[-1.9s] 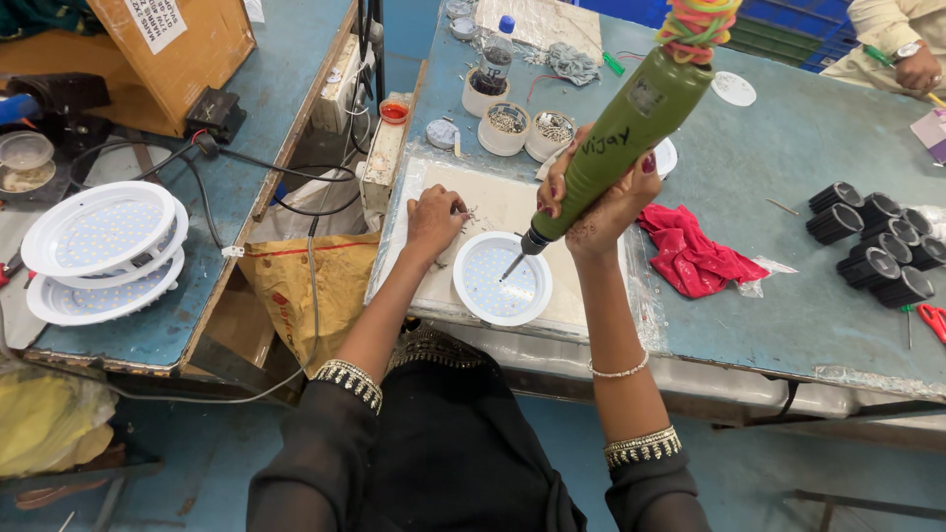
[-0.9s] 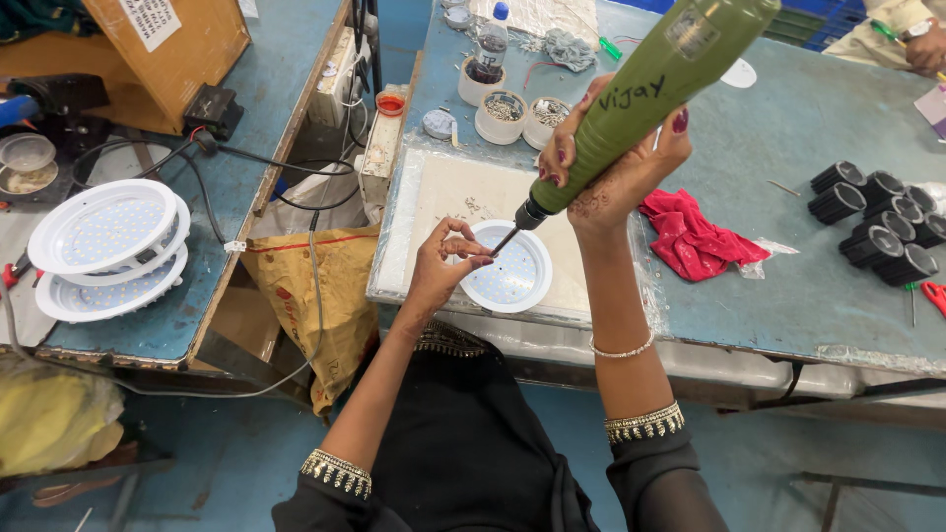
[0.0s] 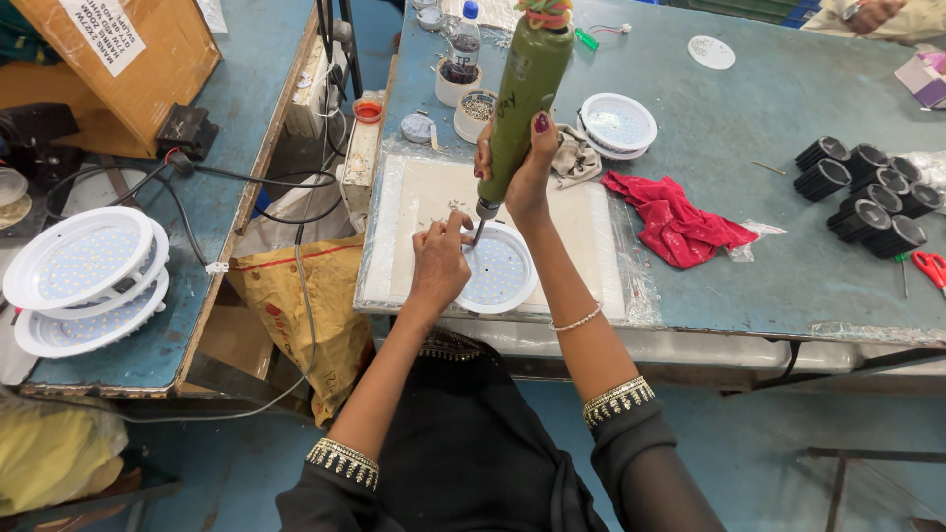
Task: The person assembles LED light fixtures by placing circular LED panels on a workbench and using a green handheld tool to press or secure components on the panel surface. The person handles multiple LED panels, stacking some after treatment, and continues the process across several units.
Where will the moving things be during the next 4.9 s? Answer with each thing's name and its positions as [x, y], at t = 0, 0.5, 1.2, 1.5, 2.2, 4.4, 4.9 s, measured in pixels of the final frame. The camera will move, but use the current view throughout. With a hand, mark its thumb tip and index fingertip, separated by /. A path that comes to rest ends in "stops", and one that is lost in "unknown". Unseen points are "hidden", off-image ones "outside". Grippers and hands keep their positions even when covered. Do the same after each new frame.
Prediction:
green electric screwdriver: [520, 106] [509, 108] [517, 110] [512, 112] [534, 42] [442, 36] [442, 36]
red-handled scissors: [933, 272] [933, 272] [933, 272] [933, 272] [933, 272] [410, 327] [22, 374]
left hand: [456, 252]/[469, 225] [452, 255]/[464, 229] [453, 238]/[447, 246] [453, 236]/[446, 243] [432, 246]/[428, 251] [383, 349]/[363, 310] [59, 352]/[62, 342]
right hand: [544, 115]/[494, 119] [531, 113]/[482, 121] [541, 116]/[485, 131] [538, 118]/[483, 134] [647, 50]/[604, 13] [449, 319]/[442, 314] outside

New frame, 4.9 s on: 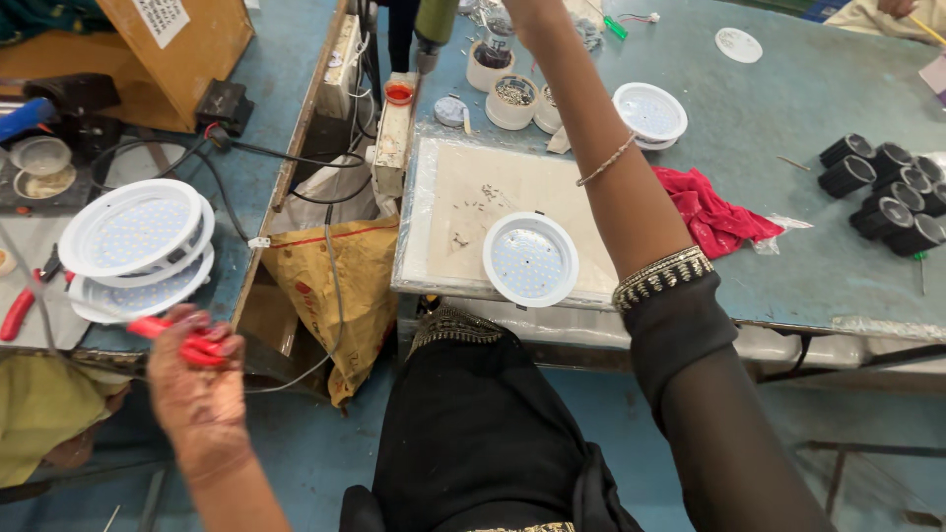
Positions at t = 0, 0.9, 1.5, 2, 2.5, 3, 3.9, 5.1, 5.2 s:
green electric screwdriver: [436, 18] [698, 144] [664, 161] [693, 143] [681, 153] [681, 156] [682, 161] [691, 202] [690, 201]
red-handled scissors: [174, 338] [80, 374] [203, 307] [202, 318] [250, 380] hidden hidden hidden hidden
left hand: [184, 320]/[183, 311] [66, 362]/[77, 357] [218, 329]/[164, 340] [219, 331]/[131, 370] [484, 240]/[473, 249] [497, 234]/[484, 254] stops
right hand: outside [647, 142]/[657, 133] [652, 141]/[663, 134] [651, 140]/[657, 130] [636, 147]/[644, 140] [637, 154]/[647, 142] [630, 184]/[634, 162] [636, 217]/[644, 191] [637, 212]/[646, 188]

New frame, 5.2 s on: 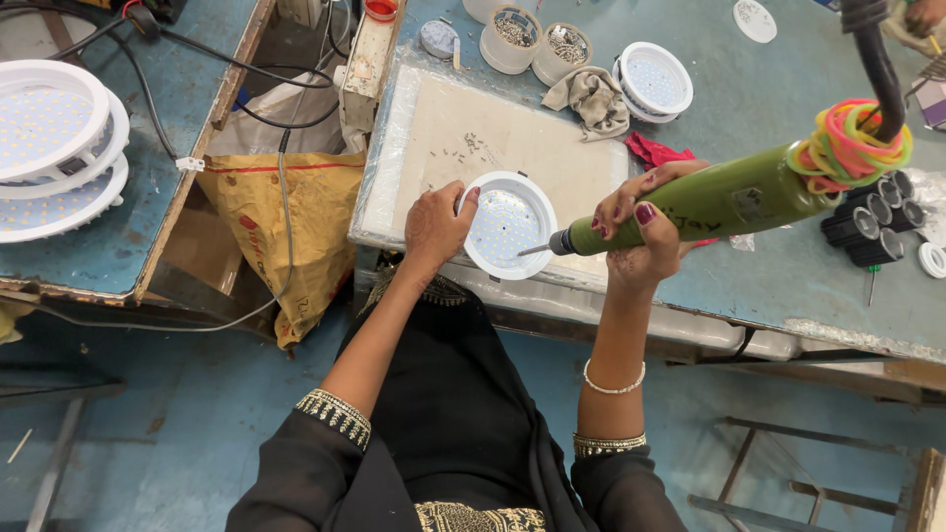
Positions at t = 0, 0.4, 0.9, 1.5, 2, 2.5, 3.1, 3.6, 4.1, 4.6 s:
green electric screwdriver: [709, 201] [693, 193] [675, 174] [591, 161] [583, 172] [616, 173] outside outside stops
stack of two white LED panels: [653, 81] [653, 81] [653, 81] [653, 81] [653, 81] [653, 81] [653, 81] [652, 78] [666, 82] [662, 168]
left hand: [476, 189]/[462, 211] [476, 190]/[463, 209] [476, 191]/[464, 208] [475, 190]/[466, 207] [473, 188]/[465, 206] [474, 188]/[465, 203] [482, 206]/[463, 215] [472, 204]/[460, 202] [475, 204]/[462, 204] [467, 188]/[455, 190]
right hand: [649, 204]/[662, 178] [641, 180]/[653, 181] [627, 166]/[646, 156] [594, 153]/[612, 141] [569, 165]/[584, 165] [601, 125]/[611, 128] outside [686, 79]/[683, 76] [669, 92]/[668, 83] [692, 191]/[680, 175]

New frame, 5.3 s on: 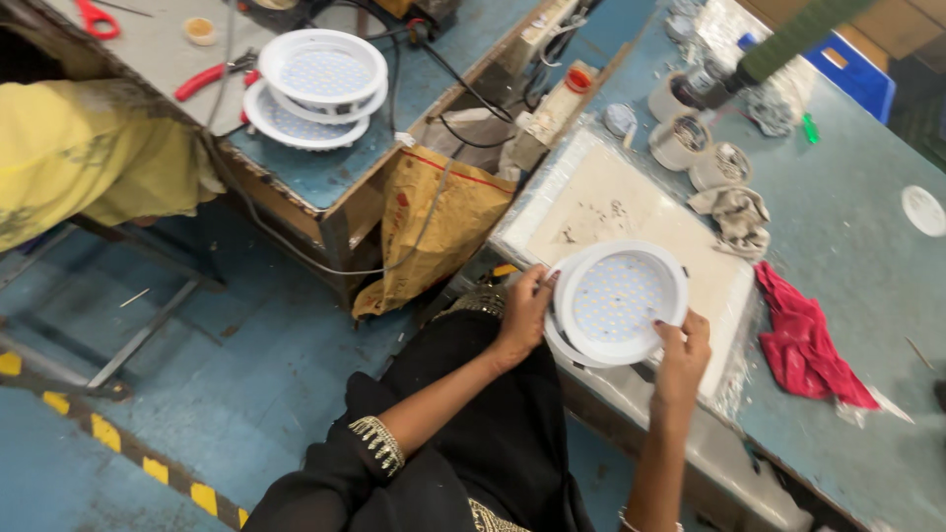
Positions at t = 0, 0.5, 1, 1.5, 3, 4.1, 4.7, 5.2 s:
round white LED panel: [588, 313] [595, 317] [606, 324] [611, 327] [728, 431] [339, 163] [318, 125] [322, 122]
stack of two white LED panels: [624, 301] [638, 320] [651, 332] [655, 335] [783, 458] [341, 136] [291, 97] [293, 94]
round white LED panel: [322, 66] [322, 66] [326, 72] [323, 63] [726, 262] [782, 277] stops
round white LED panel: [328, 92] [328, 92] [330, 96] [321, 86] [698, 268] [749, 276] stops
round white LED panel: [306, 115] [306, 115] [310, 119] [308, 107] [681, 262] [709, 263] stops
left hand: [557, 274]/[554, 288] [538, 252]/[521, 240] [312, 111]/[305, 110] [315, 104]/[304, 107] [682, 258]/[677, 254] [302, 138]/[295, 123] [259, 120]/[229, 125] [536, 218]/[531, 203]
right hand: [662, 326]/[668, 305] [654, 334]/[647, 314] [663, 345]/[654, 319] [668, 352]/[660, 326] [800, 484]/[802, 457] [376, 159]/[392, 122] [365, 151]/[385, 117] [770, 158]/[765, 151]

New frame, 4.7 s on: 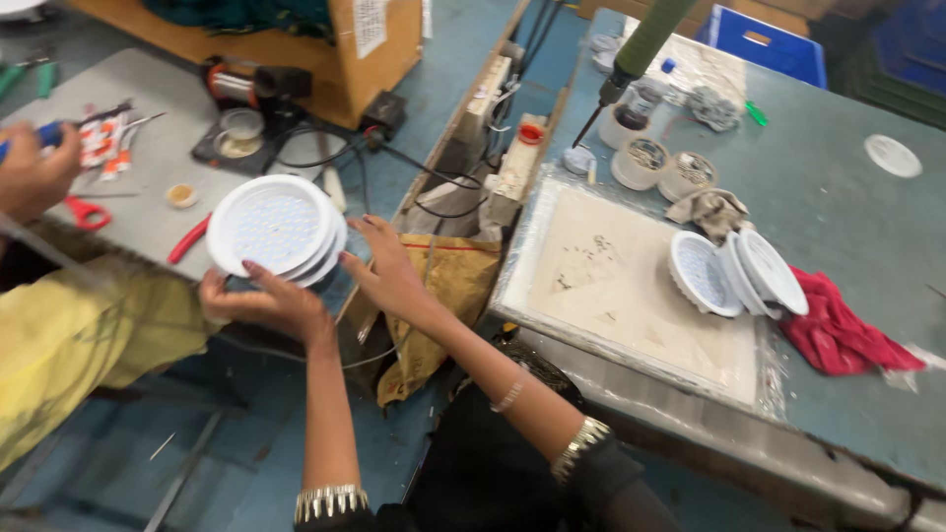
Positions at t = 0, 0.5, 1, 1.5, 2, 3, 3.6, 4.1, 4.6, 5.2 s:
pinch of small screws: hidden hidden hidden [637, 152] [658, 147] [585, 223] [593, 232] [595, 237] stops
left hand: [246, 259]/[219, 270] [523, 279]/[514, 266] [553, 272]/[549, 265] [554, 270]/[553, 263] [555, 269]/[553, 260] [587, 271]/[540, 229] [615, 267]/[570, 210] [595, 259]/[585, 205] [581, 224]/[570, 189] [715, 327]/[698, 271]
right hand: [349, 257]/[360, 222] [722, 164]/[715, 159] [634, 147]/[630, 145] [635, 158]/[634, 154] [662, 129]/[653, 136] [585, 222]/[589, 228] [601, 231]/[589, 224] [594, 228]/[599, 209] [750, 279]/[795, 272] [802, 285]/[806, 291]

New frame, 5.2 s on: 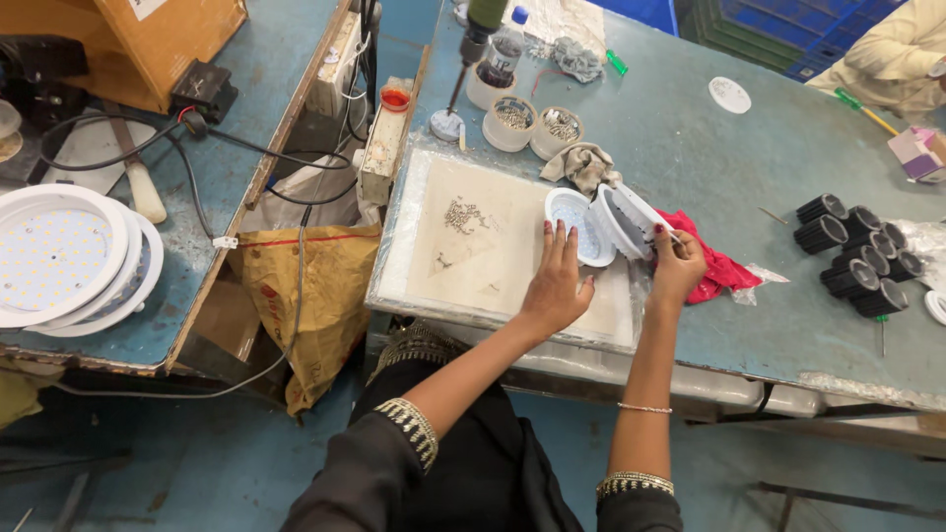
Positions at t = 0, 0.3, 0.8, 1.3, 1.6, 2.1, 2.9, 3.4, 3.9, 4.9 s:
round white LED panel: [647, 217] [680, 211] [501, 278] [479, 279] [477, 287] [477, 289] [479, 291] [478, 291] [479, 290] [490, 272]
round white LED panel: [578, 228] [598, 234] [602, 220] stops
left hand: [589, 281]/[568, 228] [564, 253]/[578, 213] [457, 271]/[444, 278] [445, 265]/[431, 260] [448, 274]/[437, 264] [443, 279]/[436, 255] [455, 266]/[432, 253] [461, 262]/[433, 254] [458, 267]/[438, 253] [459, 224]/[454, 221]
right hand: [661, 227]/[666, 232] [690, 253]/[701, 247] [493, 328]/[512, 318] [517, 271]/[506, 277] [513, 281]/[506, 280] [510, 288]/[505, 278] [502, 310]/[502, 280] [499, 314]/[503, 286] [505, 309]/[506, 289] [552, 254]/[549, 257]

